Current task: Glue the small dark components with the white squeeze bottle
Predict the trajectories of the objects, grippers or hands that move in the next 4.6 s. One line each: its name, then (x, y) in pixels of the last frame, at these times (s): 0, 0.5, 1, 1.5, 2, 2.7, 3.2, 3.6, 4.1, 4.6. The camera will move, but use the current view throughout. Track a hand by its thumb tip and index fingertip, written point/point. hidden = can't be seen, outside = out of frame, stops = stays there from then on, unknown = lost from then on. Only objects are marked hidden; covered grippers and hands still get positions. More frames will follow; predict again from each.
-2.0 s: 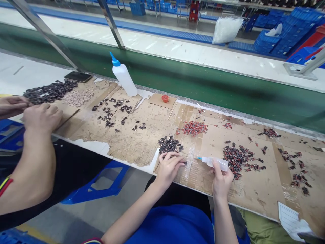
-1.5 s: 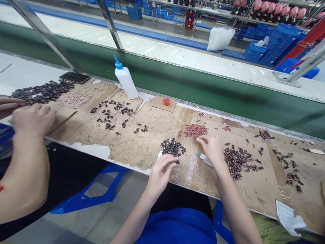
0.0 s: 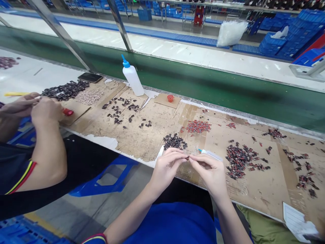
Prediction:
small white squeeze bottle with blue tip: (211, 156) (211, 156) (211, 156) (215, 157) (215, 161) (205, 163) (207, 163) (204, 163) (217, 156) (222, 153)
small dark component: (187, 158) (188, 159) (227, 159) hidden hidden hidden hidden hidden hidden hidden
small red component: (189, 157) (190, 158) (228, 159) hidden hidden hidden hidden hidden hidden hidden
small dark component: hidden hidden hidden hidden (187, 163) (186, 162) (187, 162) (187, 162) (186, 160) (178, 152)
left hand: (185, 158)/(190, 158) (185, 160)/(190, 159) (193, 159)/(198, 151) (181, 157)/(188, 159) (184, 162)/(187, 162) (183, 162)/(185, 160) (182, 161)/(185, 160) (182, 161)/(185, 160) (182, 159)/(187, 159) (174, 153)/(179, 151)
right hand: (190, 159)/(187, 158) (191, 162)/(188, 162) (226, 162)/(226, 160) (212, 162)/(216, 158) (216, 156)/(212, 160) (202, 158)/(201, 163) (204, 158)/(202, 162) (201, 158)/(200, 163) (214, 153)/(221, 151) (188, 129)/(192, 136)

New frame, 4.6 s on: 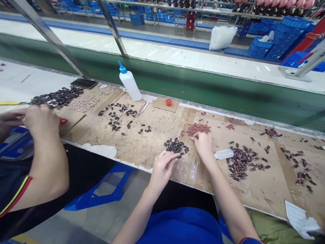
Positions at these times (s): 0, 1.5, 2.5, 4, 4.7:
small white squeeze bottle with blue tip: (223, 155) (223, 155) (223, 155) (210, 162) (210, 162)
small dark component: (180, 157) (188, 157) hidden hidden hidden
left hand: (176, 158)/(180, 156) (187, 159)/(190, 158) (182, 150)/(191, 153) (188, 161)/(191, 160) (188, 160)/(191, 161)
right hand: (188, 132)/(192, 140) (192, 160)/(187, 158) (226, 158)/(225, 149) (208, 158)/(206, 163) (208, 158)/(207, 164)

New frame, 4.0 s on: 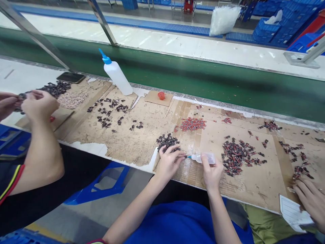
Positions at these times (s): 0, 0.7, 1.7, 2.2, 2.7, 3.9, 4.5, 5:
small white squeeze bottle with blue tip: (204, 158) (204, 158) (213, 156) stops
small dark component: (185, 157) (186, 157) (184, 154) (184, 154) (188, 156) (191, 160) (215, 162) hidden
small red component: hidden hidden hidden (189, 145) (189, 153) (192, 158) (216, 161) hidden
left hand: (182, 157)/(186, 156) (182, 156)/(185, 156) (175, 130)/(176, 132) (185, 148)/(187, 147) (182, 152)/(185, 153) (188, 160)/(190, 160) (199, 163)/(201, 157) (179, 148)/(181, 151)
right hand: (201, 153)/(200, 159) (202, 154)/(201, 159) (208, 152)/(210, 150) (189, 146)/(189, 146) (189, 154)/(189, 155) (192, 162)/(190, 162) (219, 164)/(217, 160) (209, 157)/(215, 154)

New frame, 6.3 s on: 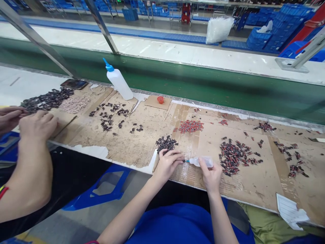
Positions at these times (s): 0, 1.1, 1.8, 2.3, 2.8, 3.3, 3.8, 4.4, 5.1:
small white squeeze bottle with blue tip: (201, 162) (203, 162) (202, 151) stops
small dark component: (184, 161) (184, 160) (173, 153) (172, 152) (167, 148) (170, 147) (172, 153) (174, 155) (208, 153)
small red component: hidden hidden hidden hidden hidden (173, 141) (173, 150) (175, 154) (210, 153)
left hand: (181, 160)/(183, 158) (180, 159)/(184, 160) (166, 156)/(173, 153) (166, 155)/(172, 151) (163, 150)/(168, 147) (167, 151)/(170, 147) (171, 156)/(174, 153) (172, 158)/(176, 156) (183, 156)/(186, 148)
right hand: (199, 158)/(198, 162) (203, 157)/(201, 161) (183, 129)/(181, 128) (192, 128)/(189, 124) (182, 127)/(181, 129) (175, 142)/(174, 141) (174, 152)/(174, 151) (175, 157)/(175, 154) (212, 156)/(211, 153)

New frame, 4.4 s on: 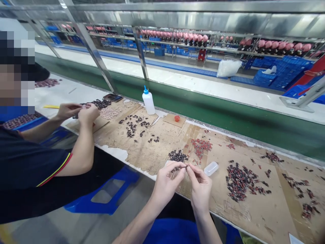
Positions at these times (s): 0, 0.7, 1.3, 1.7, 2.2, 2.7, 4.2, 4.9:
small dark component: (186, 166) (214, 172) hidden hidden hidden hidden hidden hidden
small red component: (187, 165) (216, 172) hidden hidden hidden hidden hidden hidden
left hand: (184, 168)/(187, 168) (192, 170)/(195, 163) (184, 166)/(192, 168) (187, 170)/(189, 172) (187, 167)/(189, 169) (188, 166)/(191, 166) (187, 167)/(191, 166) (188, 168)/(190, 168)
right hand: (187, 168)/(186, 166) (218, 175)/(217, 172) (205, 163)/(210, 163) (218, 165)/(215, 170) (214, 165)/(215, 170) (211, 166)/(211, 173) (204, 166)/(202, 171) (210, 171)/(220, 169)

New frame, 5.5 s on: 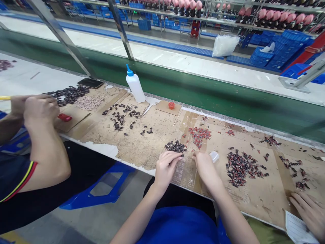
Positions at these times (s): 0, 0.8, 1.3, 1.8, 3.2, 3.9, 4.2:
small dark component: (182, 156) (189, 158) (189, 160) (188, 159) hidden hidden hidden
left hand: (180, 157)/(183, 156) (187, 160)/(190, 158) (187, 161)/(190, 160) (186, 162)/(189, 159) (182, 151)/(188, 152) (186, 161)/(192, 155) (186, 160)/(191, 156)
right hand: (197, 157)/(191, 159) (195, 155)/(193, 156) (192, 157)/(191, 160) (189, 158)/(189, 160) (223, 158)/(229, 157) (210, 154)/(209, 161) (206, 155)/(204, 160)

